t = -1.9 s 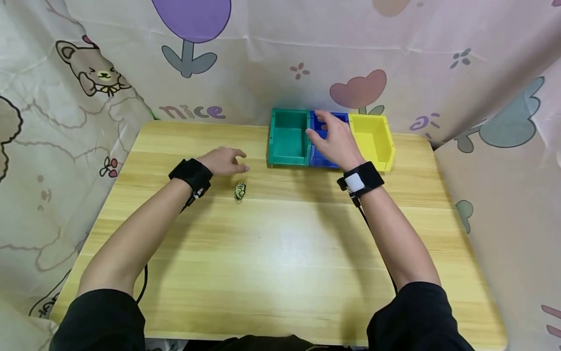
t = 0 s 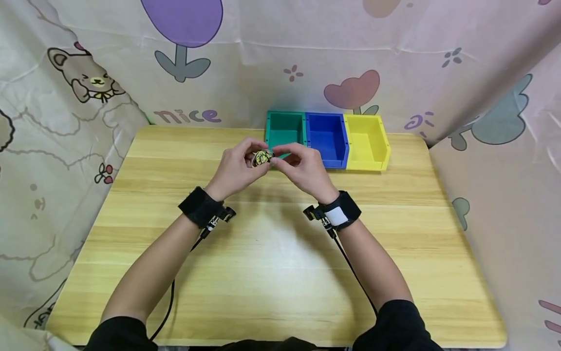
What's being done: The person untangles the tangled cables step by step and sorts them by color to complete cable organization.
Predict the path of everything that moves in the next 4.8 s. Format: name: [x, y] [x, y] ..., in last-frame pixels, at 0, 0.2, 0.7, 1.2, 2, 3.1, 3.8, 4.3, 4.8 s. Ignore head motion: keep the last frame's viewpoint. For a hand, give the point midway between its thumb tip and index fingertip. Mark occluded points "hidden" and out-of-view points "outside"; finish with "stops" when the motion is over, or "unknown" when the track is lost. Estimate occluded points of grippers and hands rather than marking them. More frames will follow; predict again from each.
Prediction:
tangled bundle of yellow, black and white cables: [262, 158] [262, 152] [270, 142] [269, 151] [268, 157] [268, 165] [277, 172] [224, 164] [241, 165]
thin white cable: hidden hidden hidden hidden [290, 151] [288, 159] [318, 155] [338, 152] [317, 119]
left hand: [271, 156] [273, 150] [275, 138] [284, 143] [286, 155] [277, 160] [287, 165] [231, 158] [248, 156]
right hand: [274, 156] [276, 154] [279, 145] [281, 143] [301, 139] [306, 147] [294, 166] [361, 156] [327, 129]

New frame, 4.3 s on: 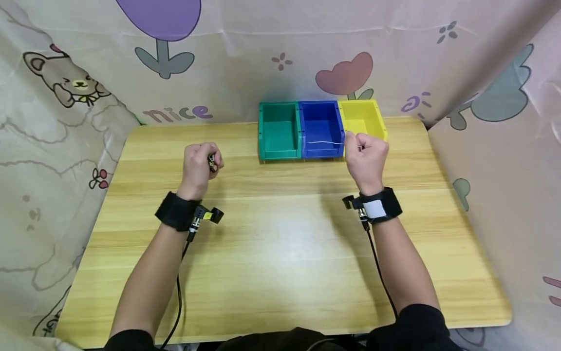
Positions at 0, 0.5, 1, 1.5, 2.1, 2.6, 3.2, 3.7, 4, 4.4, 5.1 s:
tangled bundle of yellow, black and white cables: [212, 162] [230, 162] [229, 160] [234, 162] [234, 162] [242, 161] [220, 163] [238, 160] [242, 161] [256, 175] [249, 173]
thin white cable: [327, 142] [305, 109] [274, 121] [271, 143] stops
thin black cable: hidden hidden hidden hidden hidden hidden [267, 145] [259, 153] [258, 153] [283, 143] [313, 131]
left hand: [221, 155] [237, 152] [239, 150] [242, 151] [236, 144] [249, 146] [233, 155] [258, 149] [264, 158] [277, 169] [270, 171]
right hand: [354, 144] [319, 118] [293, 113] [279, 119] [261, 137] [250, 160] [280, 153] [276, 160] [270, 149] [266, 161] [316, 124]

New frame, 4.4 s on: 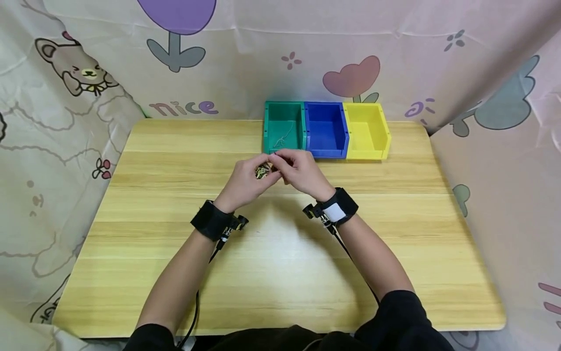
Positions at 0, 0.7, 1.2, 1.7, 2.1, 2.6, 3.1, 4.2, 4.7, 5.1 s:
tangled bundle of yellow, black and white cables: [263, 172] [256, 169] [256, 170] [255, 167] [257, 168] [257, 168] [260, 173] [267, 169] [273, 184] [248, 178]
thin black cable: [293, 140] [322, 131] [321, 138] stops
thin yellow cable: hidden hidden hidden hidden hidden hidden hidden hidden [290, 179] [328, 153]
left hand: [284, 166] [276, 168] [278, 169] [267, 168] [274, 166] [280, 166] [281, 170] [278, 163] [287, 186] [260, 182]
right hand: [274, 158] [323, 124] [325, 123] [317, 120] [293, 134] [268, 164] [270, 169] [277, 160] [288, 179] [356, 149]

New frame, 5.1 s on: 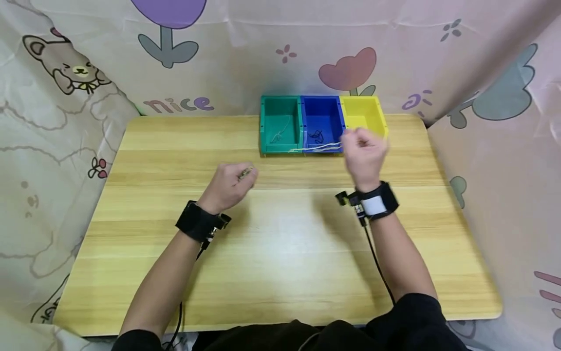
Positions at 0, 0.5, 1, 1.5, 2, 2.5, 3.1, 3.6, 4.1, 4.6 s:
tangled bundle of yellow, black and white cables: [244, 175] [235, 168] [238, 168] [241, 165] [250, 172] [253, 167] [256, 155] [256, 160] [238, 160] [247, 162]
thin yellow cable: [323, 147] [363, 106] [370, 100] [353, 132] stops
thin black cable: hidden hidden hidden hidden hidden hidden hidden hidden [280, 147] [270, 158]
left hand: [256, 178] [246, 169] [248, 167] [253, 165] [255, 161] [256, 153] [268, 152] [275, 153] [260, 157] [268, 158]
right hand: [352, 143] [394, 109] [394, 106] [372, 120] [354, 113] [300, 137] [268, 167] [273, 157] unknown

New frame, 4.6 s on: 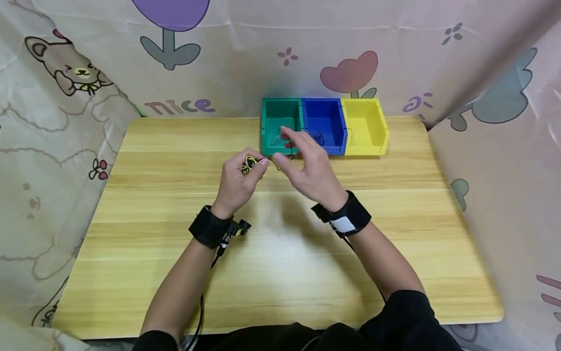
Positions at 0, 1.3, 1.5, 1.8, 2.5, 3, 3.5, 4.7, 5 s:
tangled bundle of yellow, black and white cables: [249, 165] [240, 170] [237, 169] [237, 169] [237, 170] [243, 172] [251, 173] [257, 174] [257, 175]
thin black cable: [273, 161] [343, 137] [345, 128] [342, 125] [321, 135] stops
left hand: [270, 161] [256, 168] [255, 167] [255, 167] [255, 168] [247, 160] [245, 153] [264, 157] [274, 163]
right hand: [278, 142] [345, 125] [349, 114] [347, 105] [338, 104] [302, 121] [258, 159] [265, 169] [272, 163]

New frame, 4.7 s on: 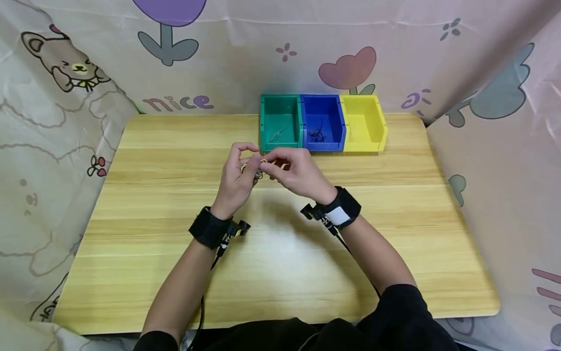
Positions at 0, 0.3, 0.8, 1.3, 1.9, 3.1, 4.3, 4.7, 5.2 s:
tangled bundle of yellow, black and white cables: [255, 170] [256, 170] [253, 175] [262, 178] [257, 168] hidden [229, 167] [236, 163] [238, 161]
thin yellow cable: hidden [263, 160] [281, 153] [277, 165] [272, 167] [326, 147] [350, 133] stops
left hand: [262, 153] [272, 159] [272, 173] [266, 170] [271, 160] unknown
right hand: [263, 165] [270, 158] [299, 140] [263, 158] [273, 163] [352, 167] [368, 112] [353, 101] [309, 121]

